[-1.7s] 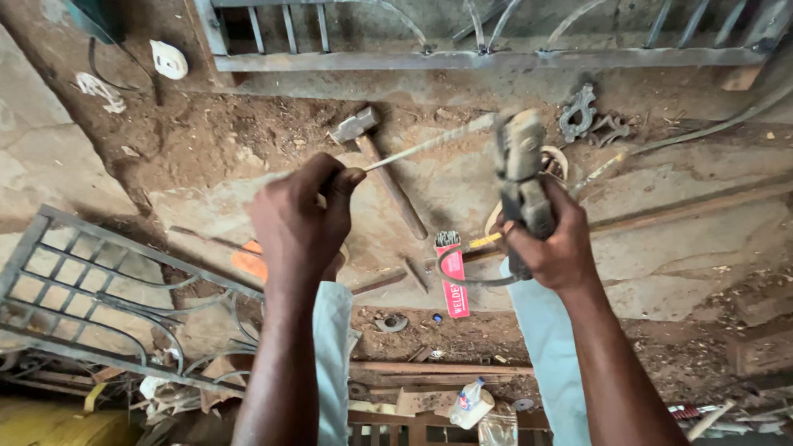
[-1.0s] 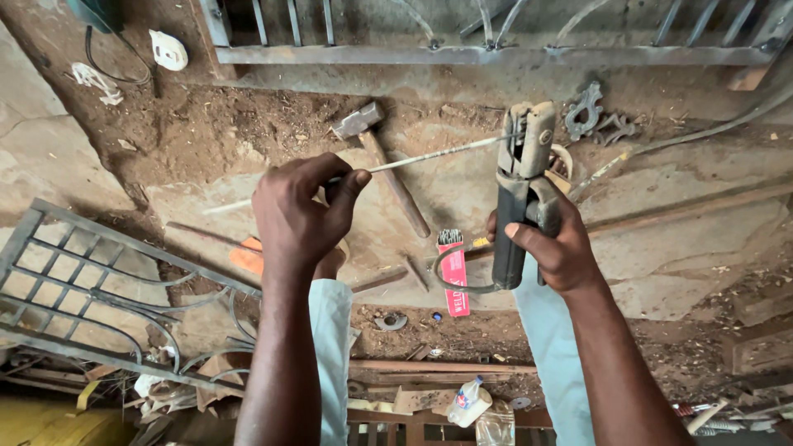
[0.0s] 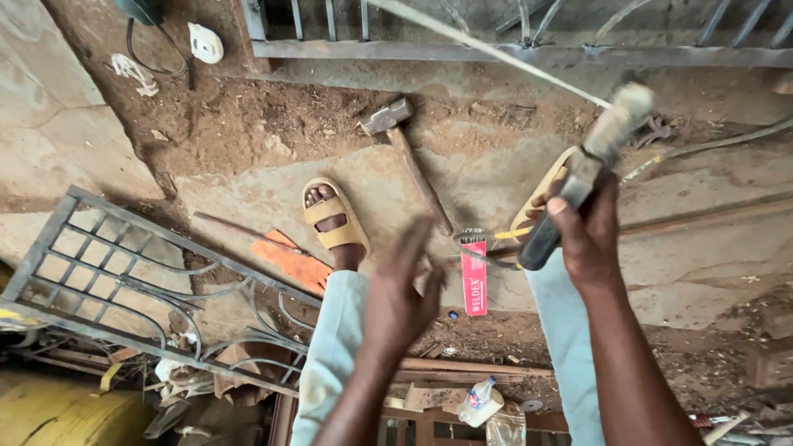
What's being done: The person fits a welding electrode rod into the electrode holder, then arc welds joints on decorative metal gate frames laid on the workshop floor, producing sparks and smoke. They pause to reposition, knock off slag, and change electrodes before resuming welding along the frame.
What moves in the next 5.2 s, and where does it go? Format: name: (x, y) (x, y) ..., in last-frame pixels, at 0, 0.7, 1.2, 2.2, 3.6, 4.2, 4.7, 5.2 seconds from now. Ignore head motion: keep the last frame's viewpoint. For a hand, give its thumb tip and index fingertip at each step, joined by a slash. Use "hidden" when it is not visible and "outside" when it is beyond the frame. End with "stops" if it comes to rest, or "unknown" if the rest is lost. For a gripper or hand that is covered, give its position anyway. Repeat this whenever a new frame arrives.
welding electrode holder: (585, 171) (553, 205) (574, 214) (542, 203) (532, 207) (537, 205) (535, 202) (566, 223)
welding electrode rod: (477, 46) (500, 84) (524, 87) (498, 95) (491, 98) (501, 113) (503, 112) (532, 86)
left hand: (448, 263)/(430, 214) (517, 286)/(508, 237) (515, 277)/(512, 243) (495, 269)/(498, 244) (490, 273)/(491, 252) (494, 268)/(498, 242) (494, 265)/(498, 237) (504, 274)/(509, 238)
right hand: (554, 200)/(573, 168) (499, 233)/(561, 200) (518, 240)/(568, 194) (489, 238)/(549, 198) (481, 242)/(535, 208) (488, 239)/(538, 220) (486, 238)/(535, 217) (502, 252)/(549, 225)

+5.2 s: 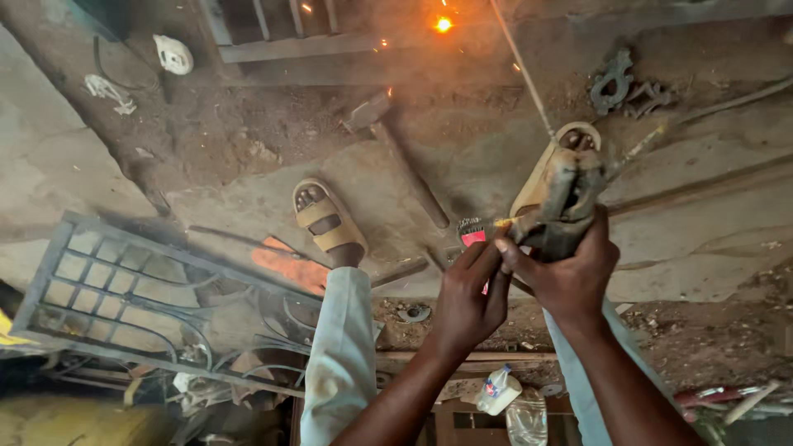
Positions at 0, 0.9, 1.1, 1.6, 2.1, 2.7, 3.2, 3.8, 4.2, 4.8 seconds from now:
welding electrode holder: (567, 204) (561, 209) (562, 207) (601, 232) (544, 220) (552, 214) (556, 211) (558, 208) stops
welding electrode rod: (520, 64) (555, 82) (554, 81) (598, 93) (542, 86) (549, 101) (551, 102) (550, 94) (554, 108) (552, 105)
left hand: (508, 262)/(509, 225) (496, 278)/(494, 240) (499, 277)/(494, 239) (503, 281)/(518, 237) (487, 269)/(493, 240) (486, 266)/(494, 241) (486, 264)/(494, 238) (490, 262)/(498, 228) (487, 266)/(497, 229) (493, 263)/(503, 227)
right hand: (503, 240)/(550, 208) (498, 230)/(550, 215) (499, 229)/(552, 207) (571, 217)/(595, 204) (488, 237)/(545, 216) (492, 231)/(543, 218) (496, 229)/(546, 214) (496, 227)/(548, 213) (494, 231)/(549, 216) (491, 225)/(533, 215)

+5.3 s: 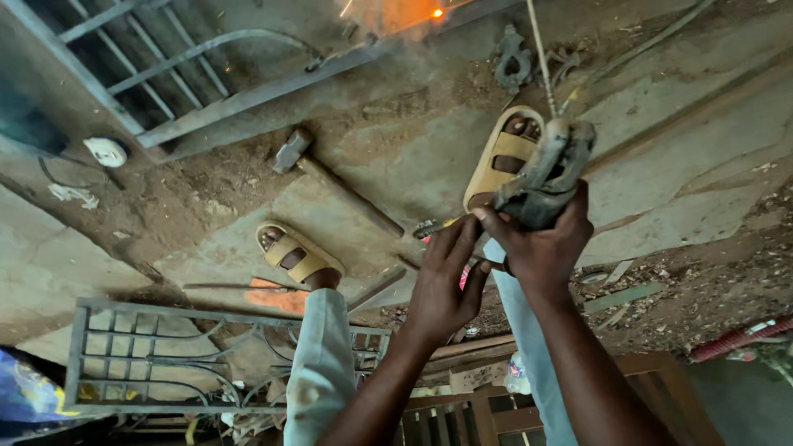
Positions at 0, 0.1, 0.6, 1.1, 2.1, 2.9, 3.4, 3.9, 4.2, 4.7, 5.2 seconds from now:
welding electrode holder: (549, 177) (530, 184) (370, 123) (383, 22) (439, 1) (444, 5) (448, 2) (453, 2) (454, 5) (417, 31) (420, 28)
welding electrode rod: (540, 52) (532, 54) outside hidden hidden hidden hidden hidden hidden hidden hidden
left hand: (487, 264)/(472, 215) (485, 264)/(464, 208) (420, 185)/(326, 98) (422, 84)/outside (468, 43)/outside (471, 51)/outside (480, 45)/outside (489, 40)/outside (482, 50)/outside (449, 87)/(378, 15) (447, 78)/(380, 20)
right hand: (480, 206)/(539, 180) (466, 210)/(528, 180) (386, 212)/(407, 141) (387, 115)/(379, 94) (438, 52)/(421, 55) (441, 58)/(427, 60) (448, 55)/(432, 62) (454, 53)/(436, 58) (459, 57)/(434, 53) (419, 98)/(410, 100) (424, 84)/(411, 87)

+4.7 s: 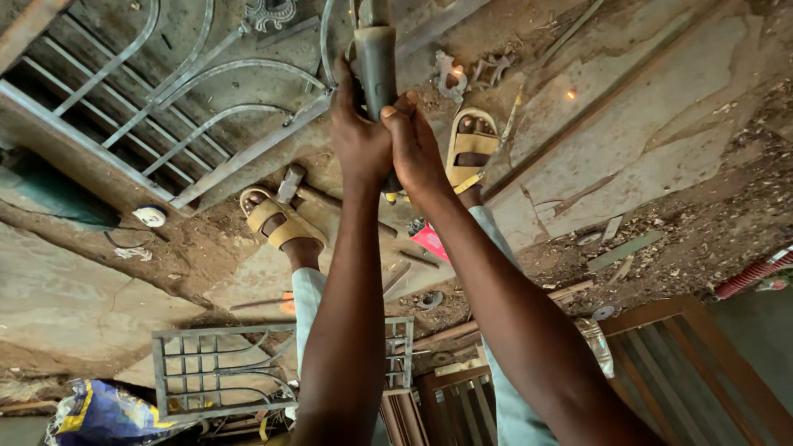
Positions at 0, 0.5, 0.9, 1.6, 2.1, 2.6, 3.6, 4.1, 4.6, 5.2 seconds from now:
welding electrode holder: (375, 56) (378, 53) (380, 50) (386, 48) (388, 46) (363, 78) (371, 72) (372, 68) stops
left hand: (413, 98)/(340, 50) (411, 90)/(344, 51) (417, 86)/(347, 48) (419, 83)/(365, 43) (420, 66)/(348, 23) (402, 114)/(328, 80) (406, 108)/(353, 75) (407, 102)/(335, 66) (406, 97)/(337, 60) (408, 99)/(341, 60)
right hand: (390, 112)/(385, 115) (391, 102)/(381, 105) (392, 95)/(382, 98) (399, 92)/(387, 97) (402, 84)/(390, 91) (379, 130)/(373, 132) (387, 121)/(371, 116) (385, 112)/(377, 119) (385, 110)/(370, 107) (389, 108)/(376, 109)

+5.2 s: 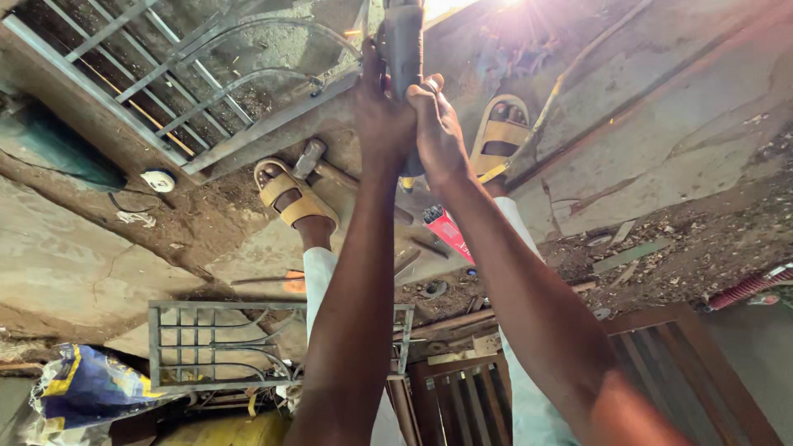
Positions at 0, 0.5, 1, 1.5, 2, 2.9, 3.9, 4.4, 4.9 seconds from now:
welding electrode holder: (404, 42) (418, 93) outside outside outside outside outside outside outside
left hand: (434, 81)/(367, 33) (465, 149)/(390, 82) (415, 15)/outside outside outside outside outside outside outside
right hand: (415, 89)/(400, 89) (441, 183)/(438, 145) (405, 211)/(409, 188) (393, 193)/(398, 169) (392, 189)/(396, 169) (387, 182)/(390, 162) stops

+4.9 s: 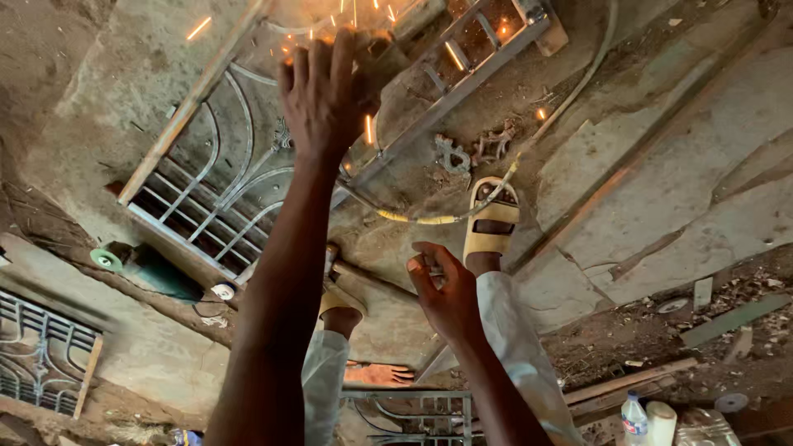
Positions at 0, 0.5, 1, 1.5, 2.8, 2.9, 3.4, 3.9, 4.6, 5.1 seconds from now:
welding electrode holder: (394, 45) (390, 37) (396, 30) (399, 32) (375, 66) (374, 67) (377, 61) (376, 60) (378, 57) (362, 128)
left hand: (367, 71)/(347, 28) (381, 36)/outside (368, 52)/(360, 3) (379, 67)/(368, 5) (358, 111)/(325, 57) (359, 113)/(325, 59) (341, 91)/(321, 57) (351, 107)/(322, 60) (346, 102)/(319, 53) (356, 169)/(311, 130)

